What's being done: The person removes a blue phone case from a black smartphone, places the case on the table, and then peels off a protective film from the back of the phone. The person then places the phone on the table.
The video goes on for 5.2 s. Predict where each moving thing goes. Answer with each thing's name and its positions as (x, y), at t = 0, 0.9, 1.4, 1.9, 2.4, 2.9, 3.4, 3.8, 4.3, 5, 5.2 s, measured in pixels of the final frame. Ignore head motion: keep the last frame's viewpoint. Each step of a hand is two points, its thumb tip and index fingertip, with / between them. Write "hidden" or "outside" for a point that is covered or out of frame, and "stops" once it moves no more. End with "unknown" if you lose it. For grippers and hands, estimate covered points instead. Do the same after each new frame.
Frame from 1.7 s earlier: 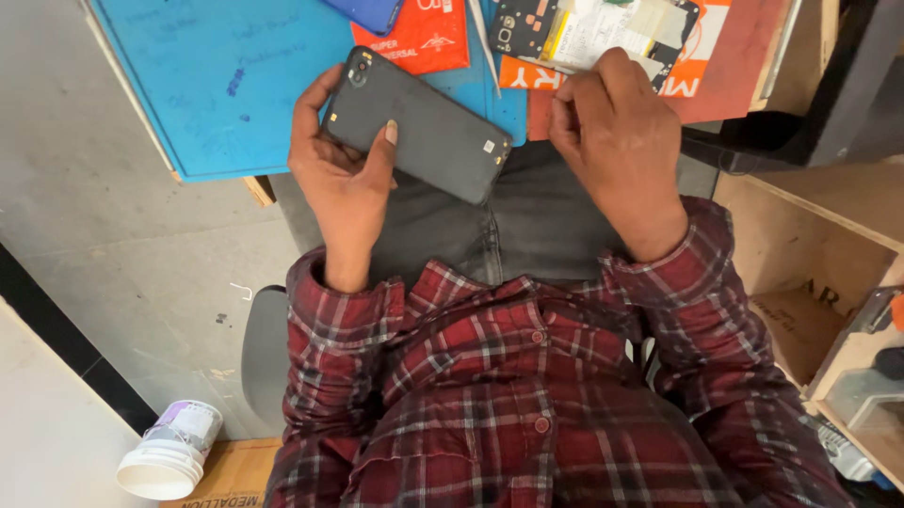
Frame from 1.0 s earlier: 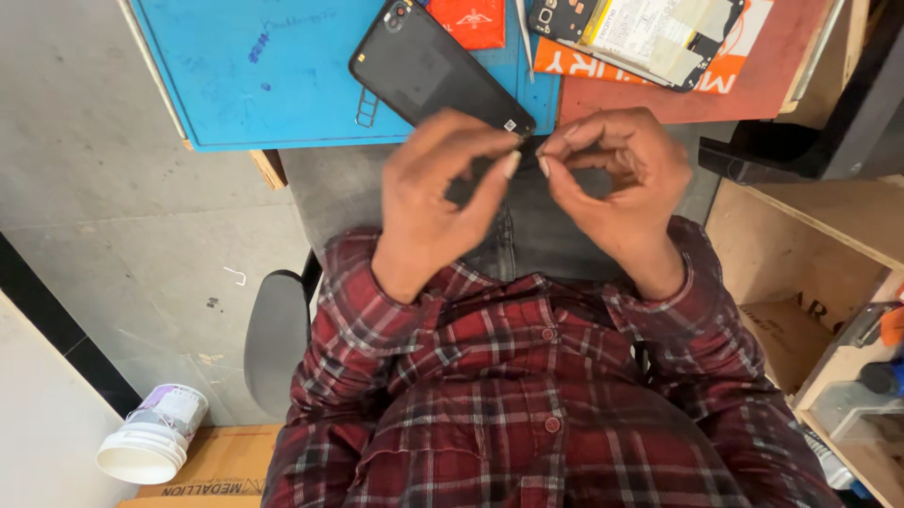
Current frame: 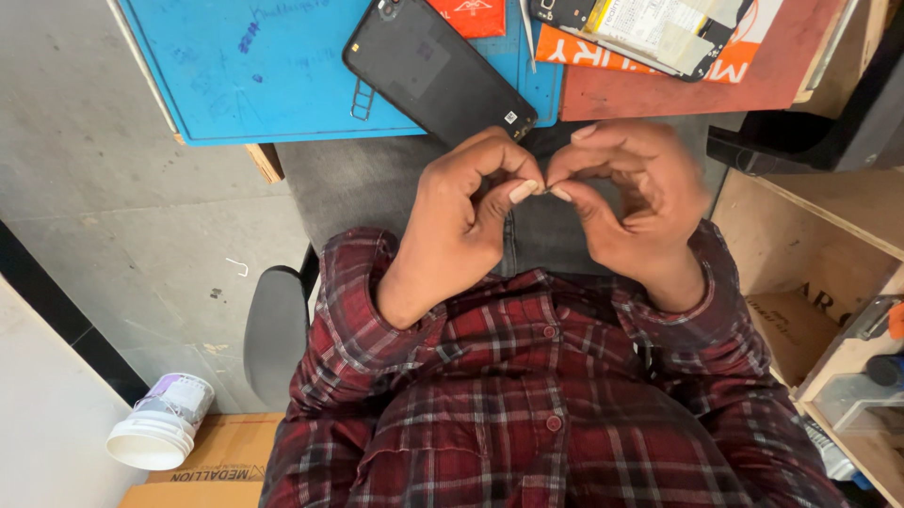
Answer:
black phone back cover: (438, 75) (438, 75) (437, 110) (447, 128) (439, 130) (440, 131) (442, 132) (441, 130) stops
tiny phone side button: (545, 190) (553, 132) (516, 102) (499, 91) (462, 80) (464, 80) hidden hidden hidden hidden hidden
left hand: (527, 181)/(527, 183) (392, 102)/(350, 74) (384, 64)/(363, 60) (396, 88)/(387, 35) (397, 88)/(389, 40) (398, 90)/(388, 39) (396, 94)/(383, 36) stops
right hand: (557, 180)/(588, 131) (562, 133)/(554, 109) (530, 96)/(528, 87) (513, 76)/(516, 69) (475, 82)/(478, 75) (479, 81)/(480, 77) (481, 85)/(483, 77) (491, 82)/(477, 73) (484, 82)/(482, 73) (472, 77)/(472, 73) (466, 71)/(469, 64)

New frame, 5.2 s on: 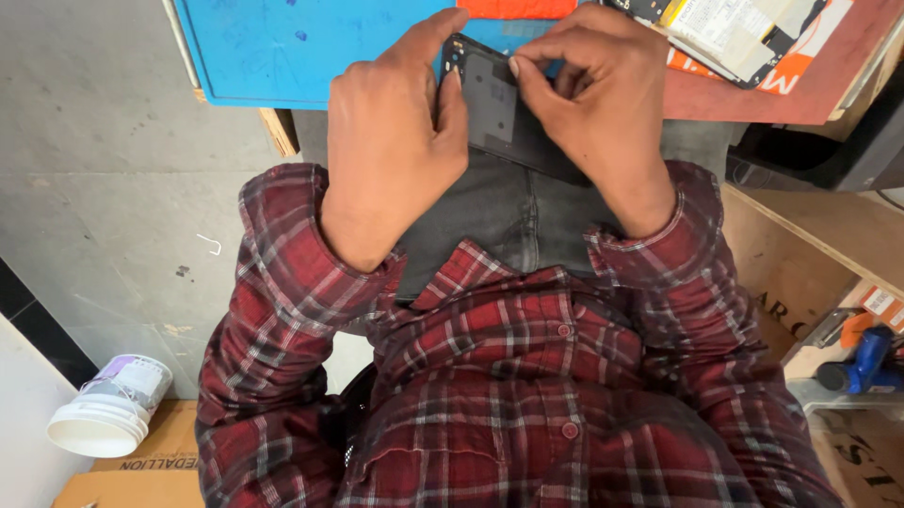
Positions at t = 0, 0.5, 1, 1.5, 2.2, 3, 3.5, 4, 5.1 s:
black phone back cover: (516, 113) (531, 138) (603, 100) (620, 40) (839, 8) (818, 3) outside (862, 6) outside
smartphone body with exposed battery: (718, 28) (718, 28) (718, 28) (718, 28) (718, 28) (718, 28) (718, 28) (696, 2) hidden
left hand: (452, 77)/(452, 7) (487, 89)/outside (649, 60)/outside (687, 166)/(739, 76) (724, 56)/(751, 52) (684, 24)/(735, 33) (650, 11)/outside outside outside
right hand: (520, 57)/(526, 51) (611, 133)/(549, 129) (654, 155)/(571, 140) (657, 154)/(604, 96) (771, 69)/outside (764, 71)/outside outside/(901, 65) (812, 61)/outside (667, 73)/outside

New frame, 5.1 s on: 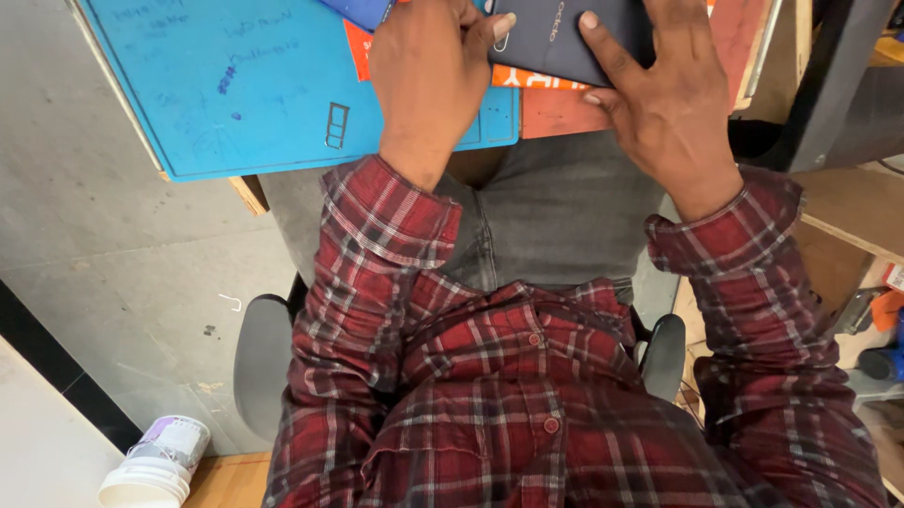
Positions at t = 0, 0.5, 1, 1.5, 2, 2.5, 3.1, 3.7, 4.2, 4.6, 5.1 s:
black phone back cover: (579, 35) (582, 29) (590, 16) (605, 21) (599, 61) (591, 68) (584, 64) (604, 95) (613, 99) (584, 92) (589, 83)
smartphone body with exposed battery: hidden hidden hidden (640, 25) (643, 57) (634, 61) (668, 52) (790, 89) (801, 93) (731, 78) (702, 72)
right hand: (583, 98)/(591, 28) (597, 97)/(598, 29) (616, 89)/(622, 22) (654, 55)/(662, 15) (640, 70)/(650, 44) (618, 69)/(636, 54) (693, 58)/(696, 62) (690, 78)/(685, 79) (676, 82)/(674, 94) (630, 73)/(640, 74) (614, 75)/(621, 76)

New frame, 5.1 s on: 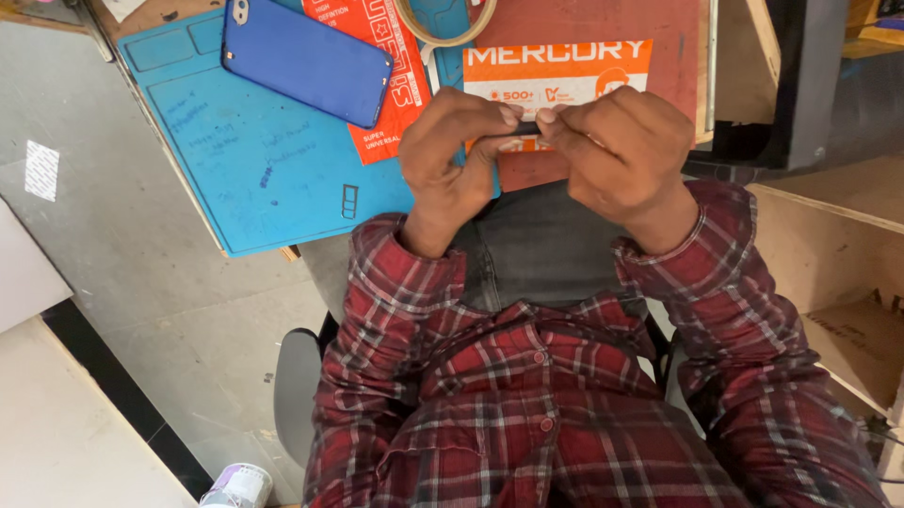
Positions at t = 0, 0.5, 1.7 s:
black phone back cover: (525, 128) (529, 116) (548, 149)
smartphone body with exposed battery: (525, 127) (529, 113) (548, 134)
left hand: (516, 128)/(505, 120) (495, 118)/(482, 107) (487, 145)/(480, 162)
right hand: (549, 118)/(550, 119) (561, 109)/(566, 120) (597, 142)/(605, 145)

